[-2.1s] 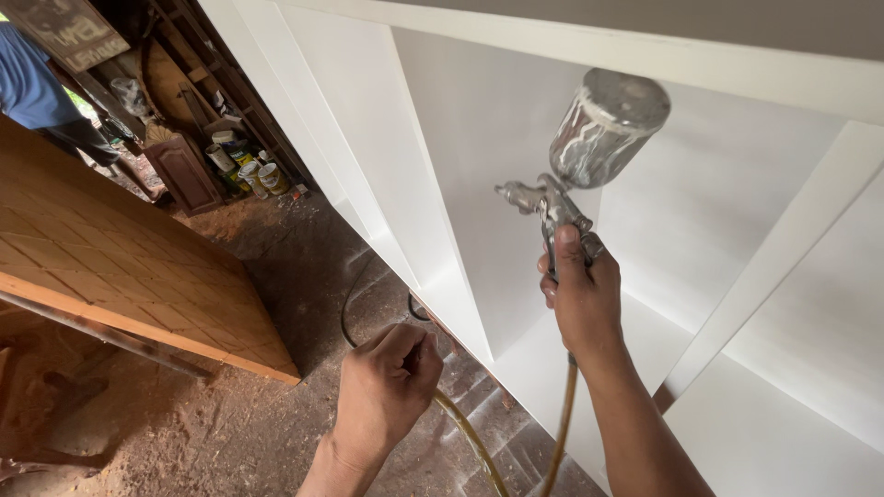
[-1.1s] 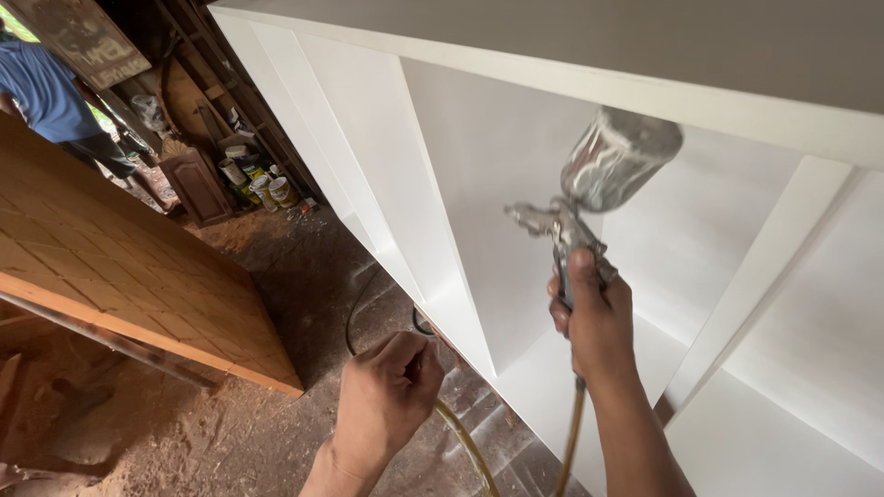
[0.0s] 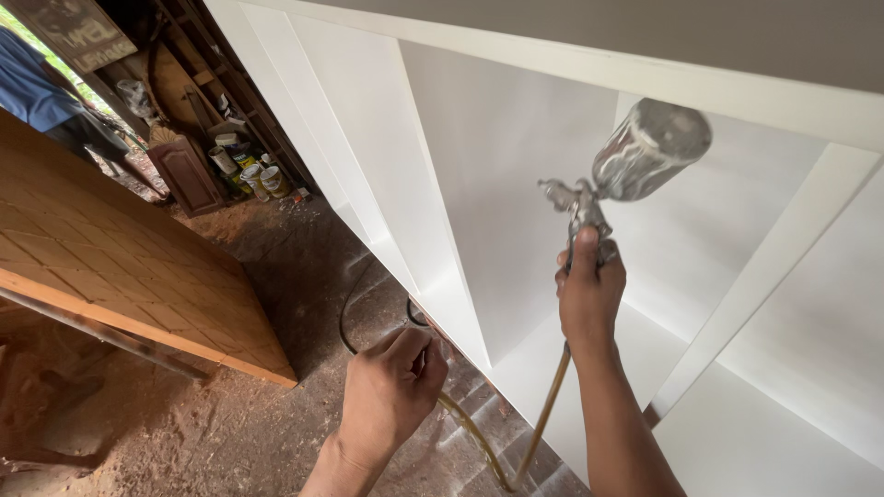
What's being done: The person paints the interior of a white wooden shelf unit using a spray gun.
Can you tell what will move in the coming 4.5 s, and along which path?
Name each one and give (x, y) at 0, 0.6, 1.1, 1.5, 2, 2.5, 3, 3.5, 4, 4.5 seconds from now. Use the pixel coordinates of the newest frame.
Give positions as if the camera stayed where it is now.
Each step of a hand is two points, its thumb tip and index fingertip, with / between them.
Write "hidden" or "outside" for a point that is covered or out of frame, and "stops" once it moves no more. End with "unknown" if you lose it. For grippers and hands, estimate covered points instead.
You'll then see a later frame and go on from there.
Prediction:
metal spray gun with paint cup: (597, 197) (570, 226) (581, 211) (587, 162) (547, 283) (583, 276) (611, 173) (606, 182) (578, 179) (595, 179)
yellowish air hose: (475, 436) (476, 436) (462, 438) (453, 437) (458, 445) (393, 427) (421, 331) (443, 303) (447, 306) (449, 290)
left hand: (433, 345)/(424, 362) (440, 347)/(431, 363) (423, 348)/(419, 371) (397, 334)/(396, 353) (453, 379)/(442, 383) (387, 414)/(385, 395) (386, 307)/(381, 299) (411, 284)/(408, 273) (426, 283)/(421, 277) (413, 269)/(412, 262)
right hand: (589, 227)/(569, 257) (571, 270)/(553, 294) (595, 260)/(550, 269) (606, 200)/(558, 218) (542, 332)/(523, 329) (574, 297)/(551, 303) (618, 183)/(597, 188) (617, 158)/(595, 179) (583, 184)/(571, 187) (632, 143)/(615, 151)

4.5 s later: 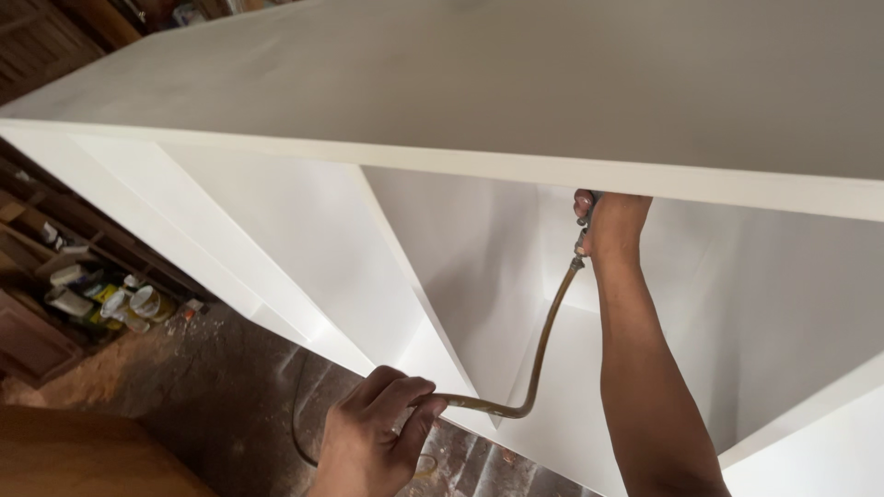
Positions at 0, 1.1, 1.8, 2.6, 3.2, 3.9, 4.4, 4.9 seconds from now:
metal spray gun with paint cup: (588, 207) (586, 285) (574, 186) (631, 226) (646, 224) (652, 229) (585, 206) (598, 210)
yellowish air hose: (492, 407) (531, 427) (490, 377) (508, 422) (500, 418) (507, 421) stops
left hand: (438, 402)/(430, 392) (501, 413)/(492, 413) (442, 380)/(436, 374) (478, 407)/(468, 405) (473, 406)/(463, 405) (473, 410)/(463, 406) stops
right hand: (619, 159)/(601, 172) (583, 290)/(571, 311) (611, 145)/(586, 159) (604, 263)/(607, 269) (615, 253)/(624, 263) (623, 252)/(631, 267) (569, 237)/(584, 246) (578, 244)/(585, 254)

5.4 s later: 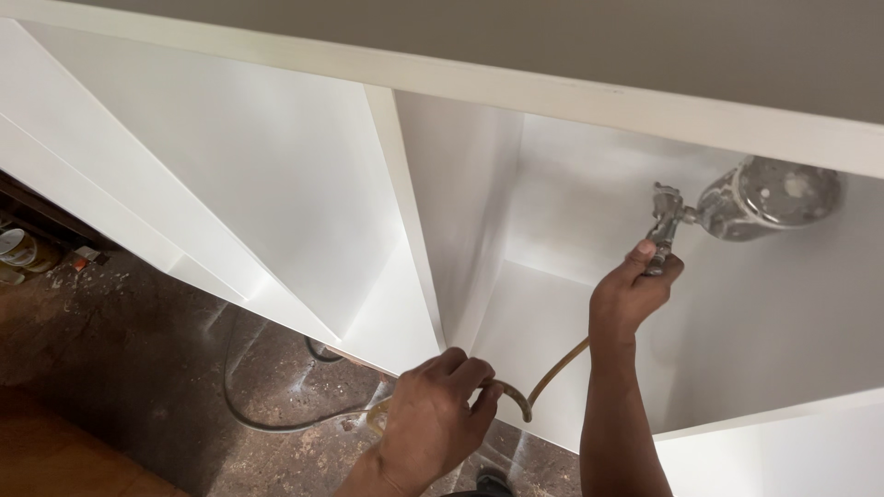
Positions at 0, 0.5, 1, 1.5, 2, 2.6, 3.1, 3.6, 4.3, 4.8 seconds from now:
metal spray gun with paint cup: (688, 214) (639, 161) (579, 146) (619, 160) (660, 176) (610, 187) (582, 218) (569, 228) (577, 278) (612, 194)
yellowish air hose: (518, 398) (520, 385) (523, 377) (520, 375) (525, 370) (524, 369) (529, 413) (534, 420) (530, 440) (541, 423)
left hand: (496, 386)/(484, 385) (496, 380)/(484, 378) (497, 376)/(484, 375) (497, 374)/(482, 373) (498, 373)/(491, 369) (497, 383)/(494, 372) (504, 414)/(497, 405) (511, 424)/(502, 418) (511, 432)/(496, 426) (519, 435)/(499, 419)
right hand: (650, 238)/(648, 249) (619, 202)/(623, 213) (570, 166)/(578, 176) (609, 167)/(609, 181) (650, 171)/(653, 179) (597, 167)/(612, 159) (568, 246)/(576, 257) (557, 261)/(566, 270) (571, 285)/(556, 306) (656, 137)/(630, 151)

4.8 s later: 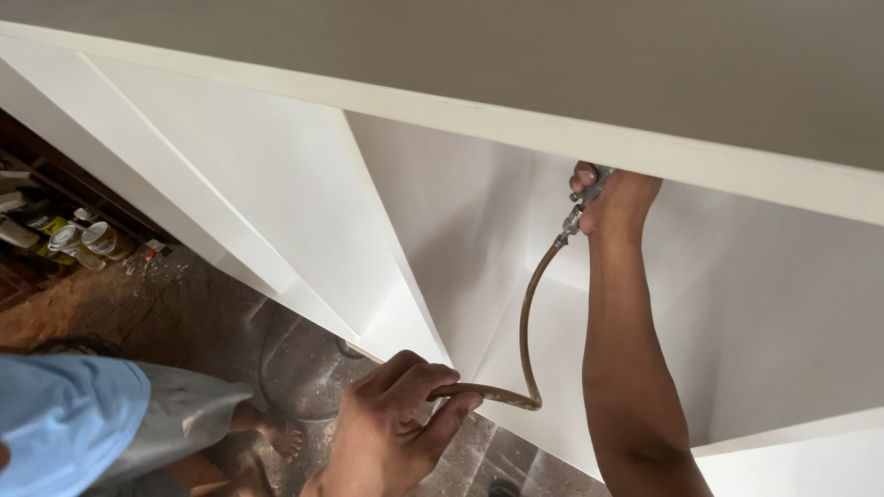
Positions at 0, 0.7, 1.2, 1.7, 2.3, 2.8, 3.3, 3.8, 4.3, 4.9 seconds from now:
metal spray gun with paint cup: (594, 188) (567, 304) (601, 206) (561, 309) (585, 266) (570, 280) (559, 299) (567, 276) (585, 228) (558, 295)
yellowish air hose: (503, 395) (518, 443) (532, 458) outside outside outside outside outside outside outside
left hand: (472, 398)/(456, 384) (499, 425)/(485, 423) (477, 435)/(473, 431) (483, 467)/(475, 462) outside outside outside outside outside outside
right hand: (635, 132)/(612, 146) (562, 311)/(549, 328) (631, 241)/(574, 252) (563, 326)/(553, 358) (600, 307)/(559, 334) (587, 324)/(558, 339) (570, 335)/(560, 349) (594, 337)/(574, 341) (590, 271)/(573, 281) (574, 354)/(568, 362)

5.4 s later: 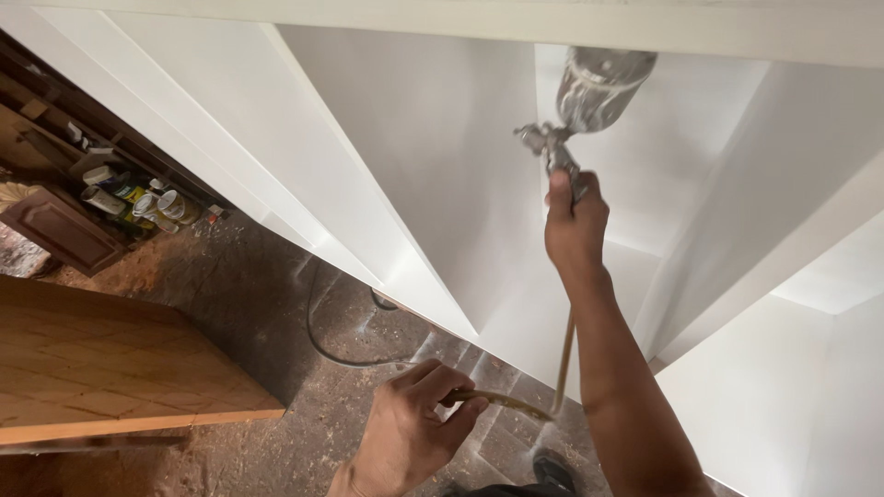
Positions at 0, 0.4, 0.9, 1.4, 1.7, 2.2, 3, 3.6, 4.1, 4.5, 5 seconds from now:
metal spray gun with paint cup: (561, 139) (527, 161) (553, 145) (505, 211) (529, 209) (578, 130) (566, 247) (583, 139) (592, 102) (592, 221) (595, 121)
yellowish air hose: (519, 406) (527, 410) (529, 416) (536, 427) (526, 430) (488, 396) (510, 410) (480, 379) (478, 358) (514, 379) (489, 375)
left hand: (481, 401)/(468, 395) (488, 400)/(472, 394) (490, 409)/(476, 401) (497, 412)/(481, 404) (487, 411)/(474, 406) (446, 373)/(440, 377) (479, 390)/(462, 393) (433, 369)/(425, 374) (436, 368)/(426, 371) (484, 383)/(477, 382) (448, 378)/(436, 377)
right hand: (555, 171)/(557, 190) (540, 206)/(531, 220) (548, 184)/(546, 203) (520, 263)/(529, 275) (528, 246)/(533, 265) (584, 170)/(559, 193) (560, 259)/(551, 281) (580, 159)/(558, 187) (596, 110)/(571, 140) (583, 225)/(570, 246) (594, 138)/(571, 163)

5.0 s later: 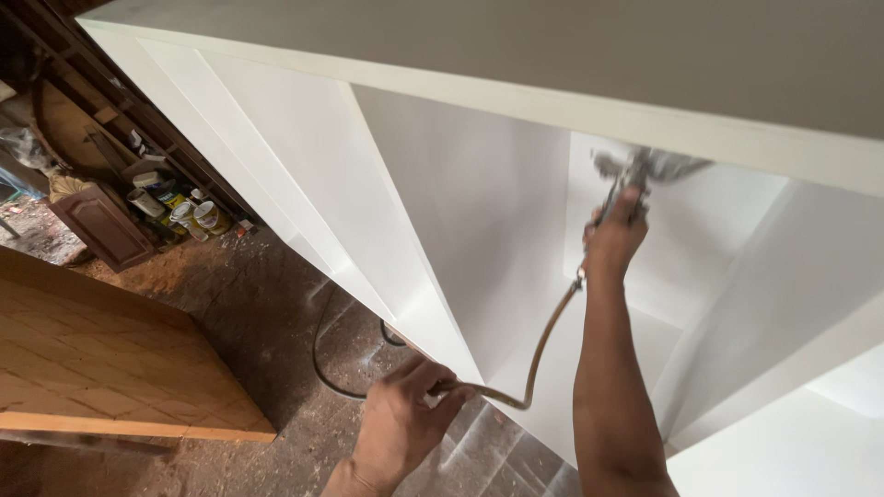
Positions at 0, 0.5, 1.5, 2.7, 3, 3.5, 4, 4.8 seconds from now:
metal spray gun with paint cup: (637, 171) (623, 231) (543, 327) (563, 180) (541, 287) (555, 272) (567, 162) (571, 223)
yellowish air hose: (501, 396) (536, 396) (550, 447) (441, 424) (478, 443) (484, 442) (445, 429) (491, 427)
left hand: (465, 390)/(452, 388) (510, 388)/(501, 387) (513, 414)/(501, 411) (380, 385)/(381, 368) (431, 407)/(430, 403) (443, 410)/(435, 405) (388, 389)/(383, 377) (448, 399)/(444, 393)
right hand: (634, 187)/(608, 207) (617, 241)/(601, 257) (540, 342)/(550, 360) (589, 224)/(536, 239) (543, 314)/(529, 340) (554, 294)/(538, 315) (590, 196)/(537, 215) (575, 247)/(547, 268)

